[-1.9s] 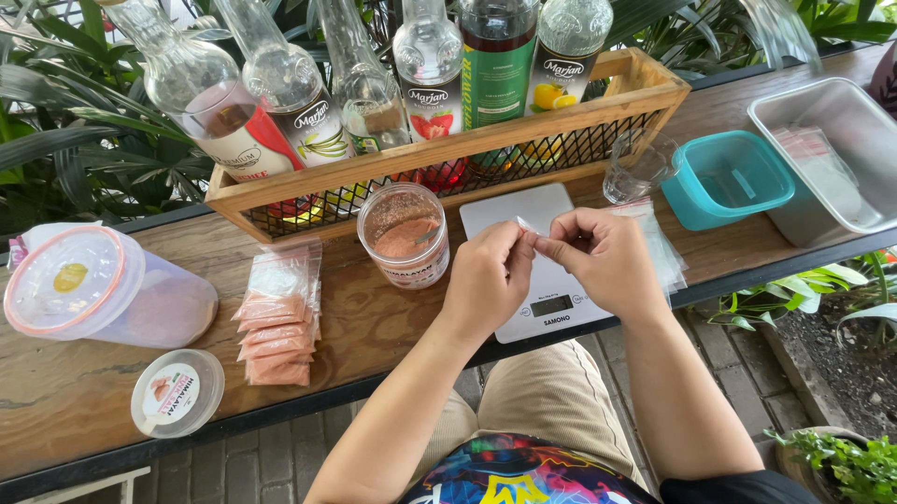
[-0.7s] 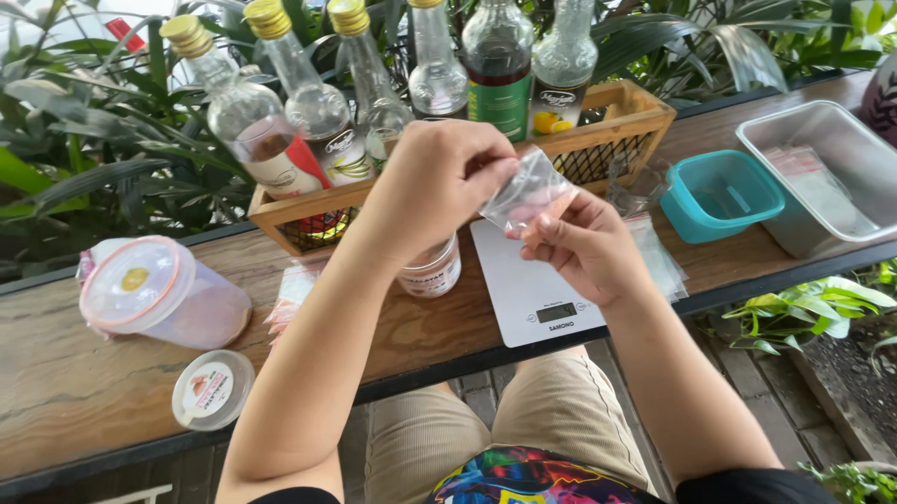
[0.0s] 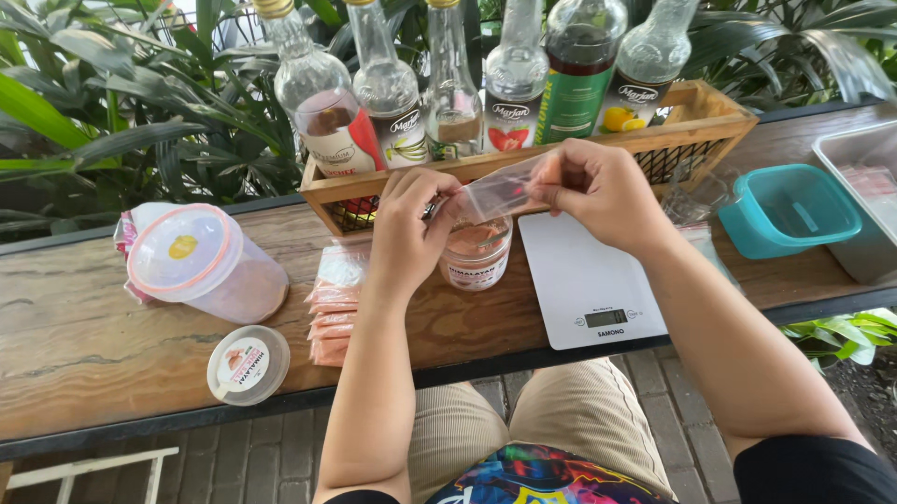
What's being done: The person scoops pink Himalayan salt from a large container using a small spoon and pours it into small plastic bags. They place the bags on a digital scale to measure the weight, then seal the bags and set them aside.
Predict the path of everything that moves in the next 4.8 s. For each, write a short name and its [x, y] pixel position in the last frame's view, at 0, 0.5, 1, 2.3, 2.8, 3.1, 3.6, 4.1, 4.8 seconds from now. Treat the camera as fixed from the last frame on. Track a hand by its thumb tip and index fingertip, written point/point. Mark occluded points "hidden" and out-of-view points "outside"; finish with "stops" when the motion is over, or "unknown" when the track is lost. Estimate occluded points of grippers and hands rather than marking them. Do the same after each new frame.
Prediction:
small clear zip bag: [505, 190] [502, 192] [499, 189] [478, 180] [480, 178] [477, 174] [474, 170] [467, 167] [466, 170]
left hand: [464, 194]/[459, 191] [458, 200]/[453, 204] [457, 204]/[455, 204] [437, 206]/[439, 207] [437, 209]/[438, 207] [440, 209]/[441, 209] [439, 208]/[442, 204] [436, 208]/[438, 208] [433, 210]/[435, 212]
right hand: [524, 194]/[541, 185] [524, 198]/[530, 181] [526, 188]/[533, 186] [510, 182]/[515, 172] [520, 170]/[525, 166] [512, 156]/[506, 154] [497, 202]/[503, 164] [490, 209]/[495, 187] [492, 211]/[497, 188]

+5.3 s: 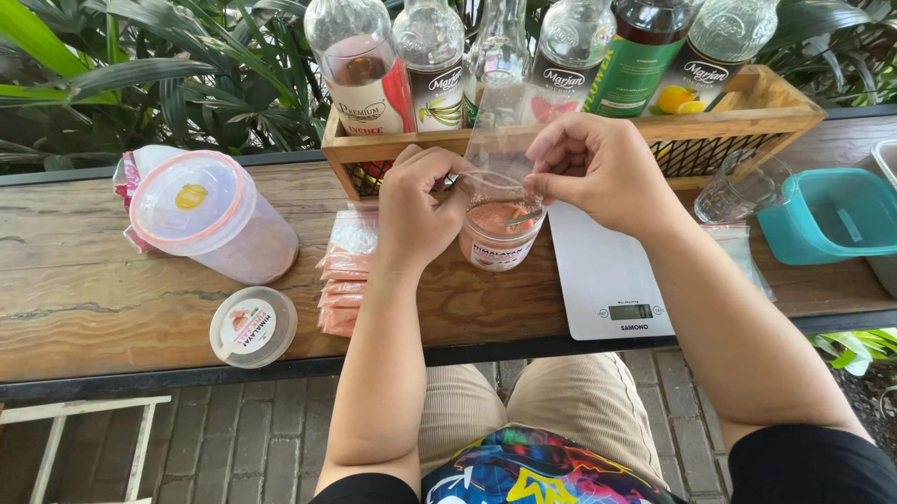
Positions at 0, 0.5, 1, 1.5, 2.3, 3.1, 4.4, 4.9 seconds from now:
small clear zip bag: [505, 140] [508, 140] [512, 164] [513, 176] [625, 181] [739, 269] [725, 277] [725, 277]
clear jar of pink Himalayan salt: [500, 227] [500, 227] [500, 227] [500, 227] [500, 227] [500, 227] [512, 272] [508, 284]
small metal spoon: [524, 218] [524, 218] [524, 218] [524, 218] [524, 218] [524, 218] [524, 218] [508, 263]
left hand: [467, 178]/[472, 181] [468, 181]/[469, 182] [470, 184]/[471, 186] [469, 189]/[476, 186] [608, 237]/[585, 170] [716, 226]/[717, 221] [537, 280]/[478, 240] [552, 307]/[485, 247]
right hand: [523, 185]/[532, 162] [532, 152]/[537, 162] [500, 191]/[514, 187] [502, 192]/[496, 186] [649, 195]/[661, 185] [727, 287]/[730, 274] [605, 327]/[590, 317] [520, 291]/[534, 301]

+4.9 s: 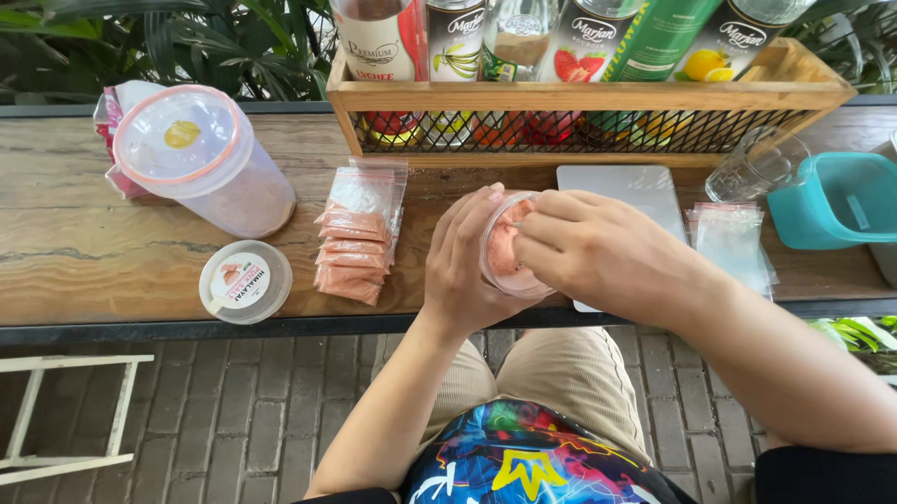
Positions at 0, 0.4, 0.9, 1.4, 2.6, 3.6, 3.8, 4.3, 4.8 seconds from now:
clear jar of pink Himalayan salt: [516, 245] [531, 248] [535, 246] [537, 230] [541, 226] [498, 178] [495, 178] stops
small metal spoon: [517, 224] [530, 234] [532, 241] [553, 211] [538, 244] [527, 188] [526, 186] [522, 181] [510, 167]
left hand: [561, 271]/[497, 203] [560, 267]/[512, 208] [566, 278]/[520, 205] [569, 260]/[521, 183] [571, 259]/[525, 180] [531, 216]/[459, 145] [530, 217]/[457, 146] [534, 219]/[465, 145] [535, 210]/[467, 137]
right hand: [530, 252]/[543, 262] [560, 247]/[559, 248] [577, 256]/[571, 268] [585, 223]/[579, 227] [570, 245]/[554, 250] [549, 172]/[561, 185] [538, 162]/[546, 173] [544, 162]/[550, 174] [524, 146]/[531, 157]

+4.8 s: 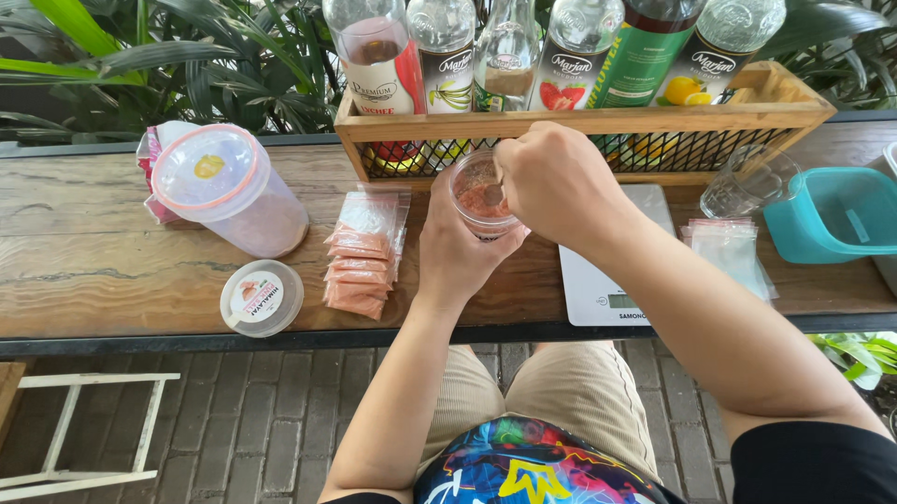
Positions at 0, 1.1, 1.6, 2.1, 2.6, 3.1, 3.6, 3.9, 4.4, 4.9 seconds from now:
small clear zip bag: [369, 221] [369, 221] [369, 221] [369, 221] [369, 219] [380, 223] [561, 218] [630, 219] [641, 216] [644, 224]
small metal spoon: [502, 189] [509, 172] stops
left hand: [525, 229]/[460, 164] [513, 247]/[430, 172] [478, 340]/[474, 327] [396, 265]/[399, 267] [351, 229]/[342, 226] [370, 250]/[339, 241] [558, 259]/[528, 221] [614, 244]/[597, 221] [627, 246]/[610, 214] [610, 248]/[604, 211]
right hand: [513, 170]/[521, 179] [549, 238]/[559, 213] [542, 366]/[547, 373] [468, 338]/[470, 340] [389, 269]/[395, 262] [402, 255]/[407, 239] [596, 236]/[586, 235] [613, 253]/[626, 232] [643, 248]/[658, 230] [682, 230]/[712, 217]

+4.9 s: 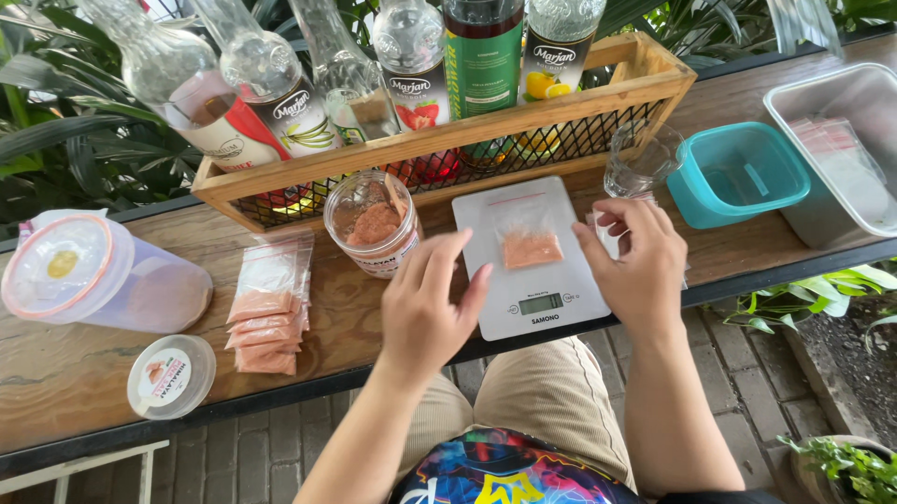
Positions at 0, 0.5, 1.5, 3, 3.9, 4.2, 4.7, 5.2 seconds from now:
small clear zip bag: [526, 231] [526, 231] [526, 231] [488, 184] [493, 203] [506, 212] [512, 226] [510, 219]
left hand: [489, 264]/[471, 230] [452, 300]/[458, 295] [448, 307]/[455, 304] [493, 197]/[501, 213] [487, 217]/[503, 222] [486, 221]/[490, 236] [507, 232]/[503, 243] [489, 226]/[477, 240]
right hand: [573, 224]/[597, 207] [621, 263]/[622, 278] [569, 221]/[568, 222] [506, 199]/[506, 169] [503, 227]/[509, 219] [530, 195]/[532, 200] [521, 222]/[532, 243] [526, 222]/[537, 244]

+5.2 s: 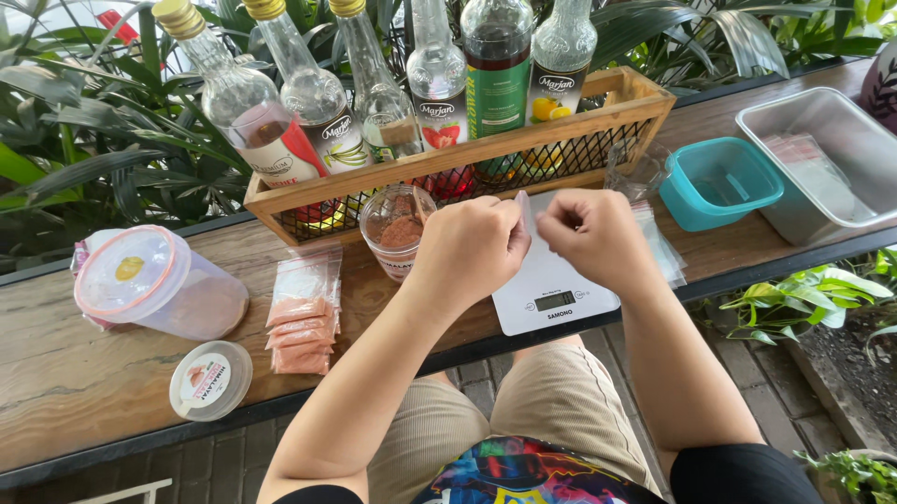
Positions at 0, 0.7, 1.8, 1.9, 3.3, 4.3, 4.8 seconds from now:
small clear zip bag: [528, 218] [528, 230] [443, 183] [434, 181] [415, 195] [410, 188] [396, 192]
left hand: [512, 223]/[501, 236] [498, 208]/[498, 220] [398, 201]/[401, 189] [390, 199]/[394, 187] [383, 211]/[384, 196] [380, 210]/[383, 200] [363, 207]/[367, 199]
right hand: [543, 221]/[553, 239] [555, 223]/[562, 248] [455, 178]/[469, 179] [447, 178]/[461, 179] [422, 194]/[419, 174] [421, 186]/[418, 178] [412, 183]/[409, 178]

